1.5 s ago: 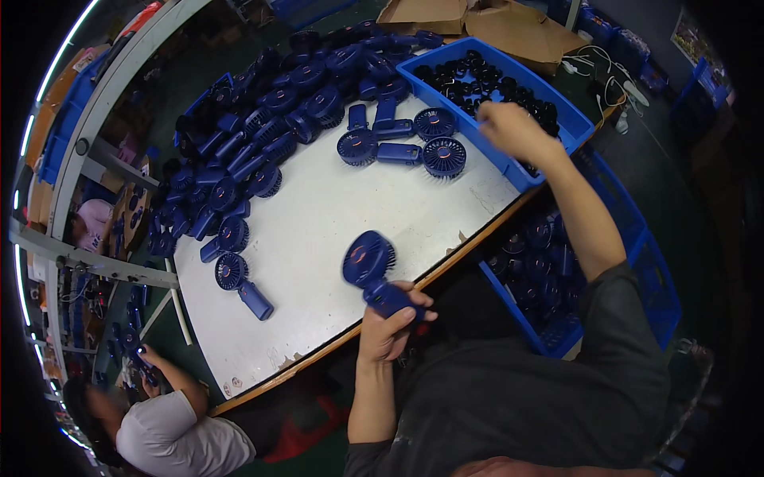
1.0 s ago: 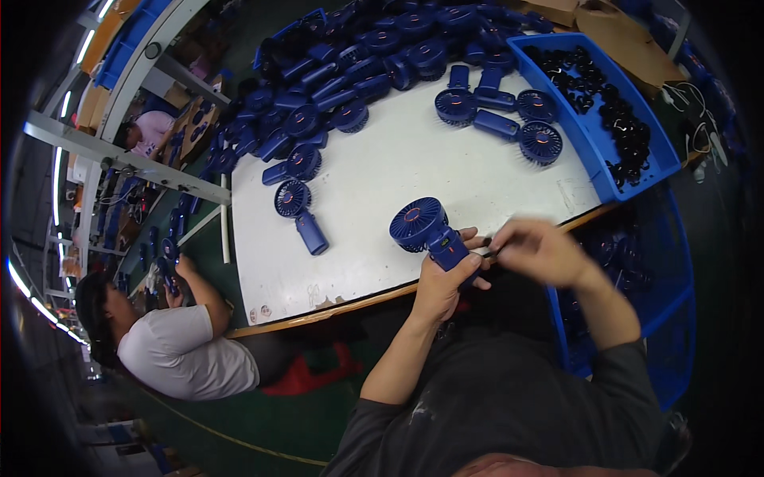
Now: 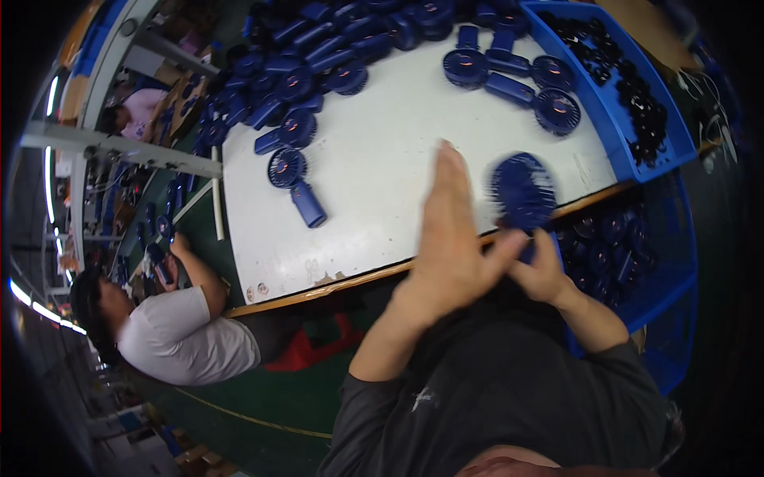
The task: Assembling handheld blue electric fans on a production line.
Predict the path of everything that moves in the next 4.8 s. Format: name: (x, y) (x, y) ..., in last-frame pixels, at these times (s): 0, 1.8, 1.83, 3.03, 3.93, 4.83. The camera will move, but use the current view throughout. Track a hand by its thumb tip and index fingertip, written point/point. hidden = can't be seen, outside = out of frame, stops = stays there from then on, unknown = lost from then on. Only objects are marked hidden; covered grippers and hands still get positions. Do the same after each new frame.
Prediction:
blue handheld fan: (295, 182) (421, 211) (426, 211) (436, 236) (558, 203) hidden
blue handheld fan: (290, 131) (290, 131) (290, 131) (290, 131) (290, 131) (339, 143)
small black plastic clip: hidden (529, 149) (509, 181) (438, 239) (556, 221) hidden
left hand: (516, 237)/(455, 154) (482, 244)/(469, 226) (482, 240)/(468, 222) (462, 264)/(477, 253) (316, 155)/(297, 136) (356, 151)/(326, 131)
right hand: (502, 262)/(503, 224) (556, 136)/(550, 121) (540, 161)/(533, 145) (462, 252)/(447, 231) (538, 255)/(518, 216) (623, 254)/(637, 238)

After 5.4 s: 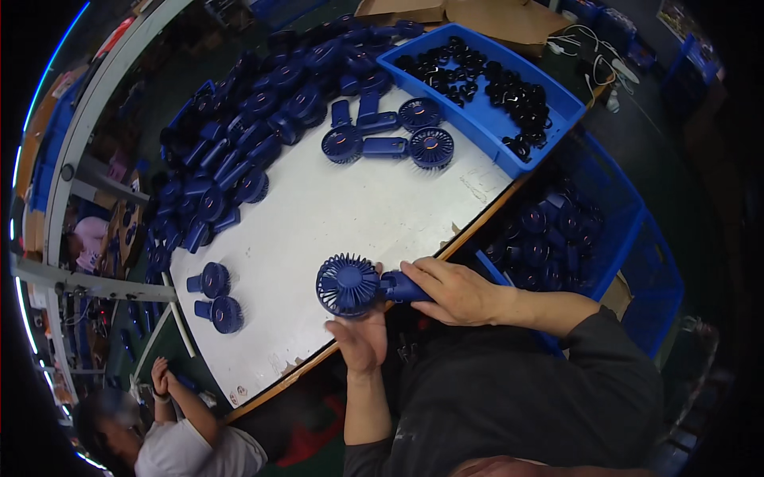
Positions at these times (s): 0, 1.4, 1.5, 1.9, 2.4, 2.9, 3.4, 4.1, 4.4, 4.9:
blue handheld fan: (368, 286) (324, 302) (319, 307) (369, 289) (371, 284) (558, 204) (249, 321) (366, 292) (351, 282) (332, 298)
blue handheld fan: (221, 314) (221, 314) (221, 314) (221, 314) (221, 314) (221, 314) (242, 325) (365, 291) (350, 282) (331, 298)
left hand: (319, 318)/(340, 267) (378, 294)/(364, 282) (375, 295)/(360, 283) (407, 311)/(409, 297) (384, 294)/(405, 279) (271, 283)/(221, 270) (226, 335)/(239, 312) (343, 312)/(402, 268) (389, 328)/(385, 300) (395, 294)/(381, 282)
right hand: (419, 312)/(406, 272) (392, 280)/(381, 268) (387, 301)/(378, 284) (387, 303)/(376, 288) (408, 321)/(387, 279) (541, 236)/(540, 208) (533, 228)/(538, 195) (400, 332)/(406, 305) (505, 107)/(496, 105) (436, 197)/(424, 190)

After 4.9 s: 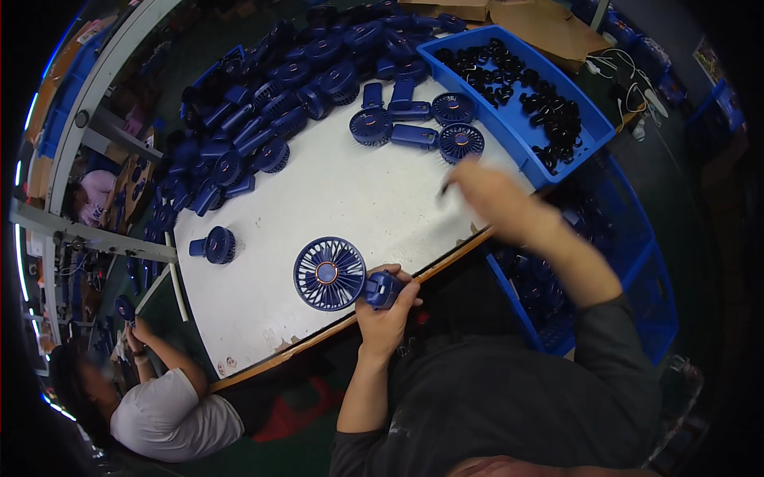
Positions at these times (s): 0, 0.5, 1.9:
blue handheld fan: (344, 278) (343, 277) (594, 219)
blue handheld fan: (344, 278) (344, 277) (594, 220)
small black plastic clip: (444, 188) (400, 269) hidden
left hand: (407, 283)/(395, 270) (402, 286)/(394, 277) (251, 233)/(214, 225)
right hand: (464, 192)/(453, 184) (407, 290)/(403, 281) (586, 239)/(597, 228)

